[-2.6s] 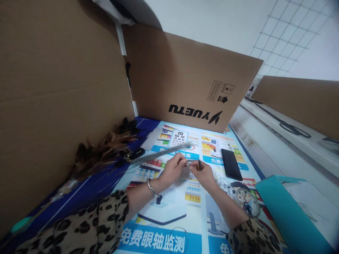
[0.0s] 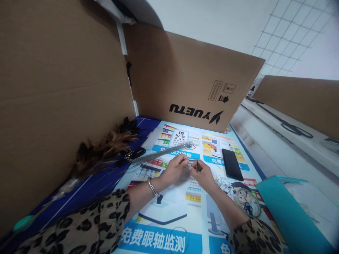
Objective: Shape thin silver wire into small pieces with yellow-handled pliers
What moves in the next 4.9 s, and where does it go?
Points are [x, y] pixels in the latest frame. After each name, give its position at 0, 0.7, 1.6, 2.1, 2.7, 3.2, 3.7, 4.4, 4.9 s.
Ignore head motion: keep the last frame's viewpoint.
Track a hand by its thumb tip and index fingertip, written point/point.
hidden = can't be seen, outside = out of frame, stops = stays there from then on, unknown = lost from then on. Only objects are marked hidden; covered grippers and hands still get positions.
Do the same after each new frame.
right hand: [192, 167]/[194, 170] [196, 162]/[195, 166] [201, 167]/[206, 166] [200, 169]/[205, 167] stops

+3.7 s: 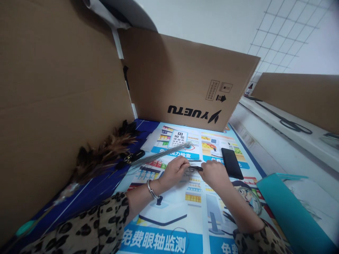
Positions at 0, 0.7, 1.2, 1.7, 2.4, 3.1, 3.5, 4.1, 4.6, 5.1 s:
yellow-handled pliers: [200, 169] [200, 168] [200, 167] [200, 169] [200, 169] [201, 166] [199, 168] [199, 169] [199, 169] [192, 170]
small bunch of short silver wires: [191, 162] [190, 162] [191, 161] [191, 162] [191, 162] [190, 161] [191, 161] [191, 162] [192, 162] [183, 159]
left hand: [188, 163]/[189, 168] [187, 162]/[187, 165] [186, 162]/[187, 165] [187, 162]/[188, 165] [188, 163]/[189, 167] [186, 162]/[187, 165] [187, 162]/[187, 165] [187, 163]/[188, 166] [187, 163]/[188, 167] [177, 154]/[178, 155]
right hand: [201, 170]/[205, 171] [199, 169]/[204, 170] [200, 169]/[204, 169] [199, 170]/[203, 170] [199, 170]/[204, 172] [202, 168]/[205, 168] [199, 170]/[204, 169] [200, 170]/[203, 170] [200, 170]/[203, 170] [191, 171]/[198, 167]

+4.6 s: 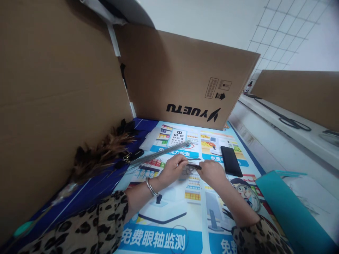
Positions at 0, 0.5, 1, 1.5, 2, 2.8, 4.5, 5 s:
yellow-handled pliers: [198, 167] [191, 168] [191, 166] [194, 166] [191, 165] [195, 170] stops
small bunch of short silver wires: [190, 160] [181, 157] [183, 157] [183, 157] [185, 153] [188, 157] [188, 160] [188, 160]
blue-handled thread snips: hidden hidden hidden hidden hidden hidden outside [222, 191]
left hand: [185, 161]/[187, 165] [175, 152]/[176, 154] [178, 153]/[179, 155] [178, 152]/[179, 154] [182, 147]/[184, 148] [183, 147]/[185, 149] stops
right hand: [198, 168]/[202, 168] [189, 169]/[197, 165] [190, 169]/[195, 165] [190, 169]/[193, 162] [194, 163]/[193, 160] [236, 112]/[234, 107] outside [234, 208]/[228, 197]

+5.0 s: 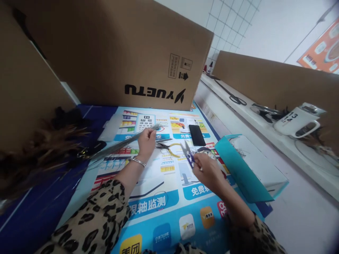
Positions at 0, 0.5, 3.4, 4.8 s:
blue-handled thread snips: [189, 156] [205, 138] hidden hidden
left hand: [155, 132]/[155, 132] [154, 132]/[155, 132] [154, 131]/[155, 132] [163, 141]/[164, 141]
right hand: [197, 164]/[194, 159] [207, 144]/[203, 140] [183, 107]/[178, 105] [167, 145]/[166, 146]

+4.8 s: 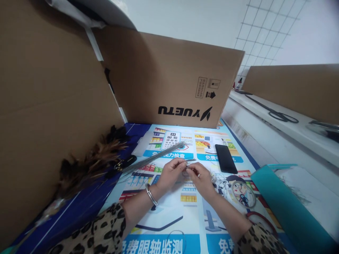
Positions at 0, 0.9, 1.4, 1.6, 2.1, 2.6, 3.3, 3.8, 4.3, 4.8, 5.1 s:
yellow-handled pliers: [190, 172] [190, 172] [192, 170] [192, 169] [193, 166] [195, 167] [193, 168] [193, 169] [192, 169] [192, 169] [196, 166]
left hand: [185, 164]/[187, 164] [179, 160]/[182, 160] [177, 157]/[179, 160] [178, 159]/[181, 160] [179, 159]/[182, 159] [179, 158]/[181, 160] [179, 158]/[181, 159] [179, 159]/[182, 160] [179, 159]/[182, 160] [179, 158]/[182, 159] [178, 155]/[179, 157]
right hand: [190, 169]/[188, 170] [199, 163]/[197, 164] [197, 177]/[195, 167] [197, 178]/[197, 171] [195, 170]/[197, 169] [195, 169]/[195, 167] [194, 171]/[196, 170] [193, 171]/[196, 171] [193, 172]/[196, 172] [192, 171]/[196, 171] [194, 169]/[197, 166]

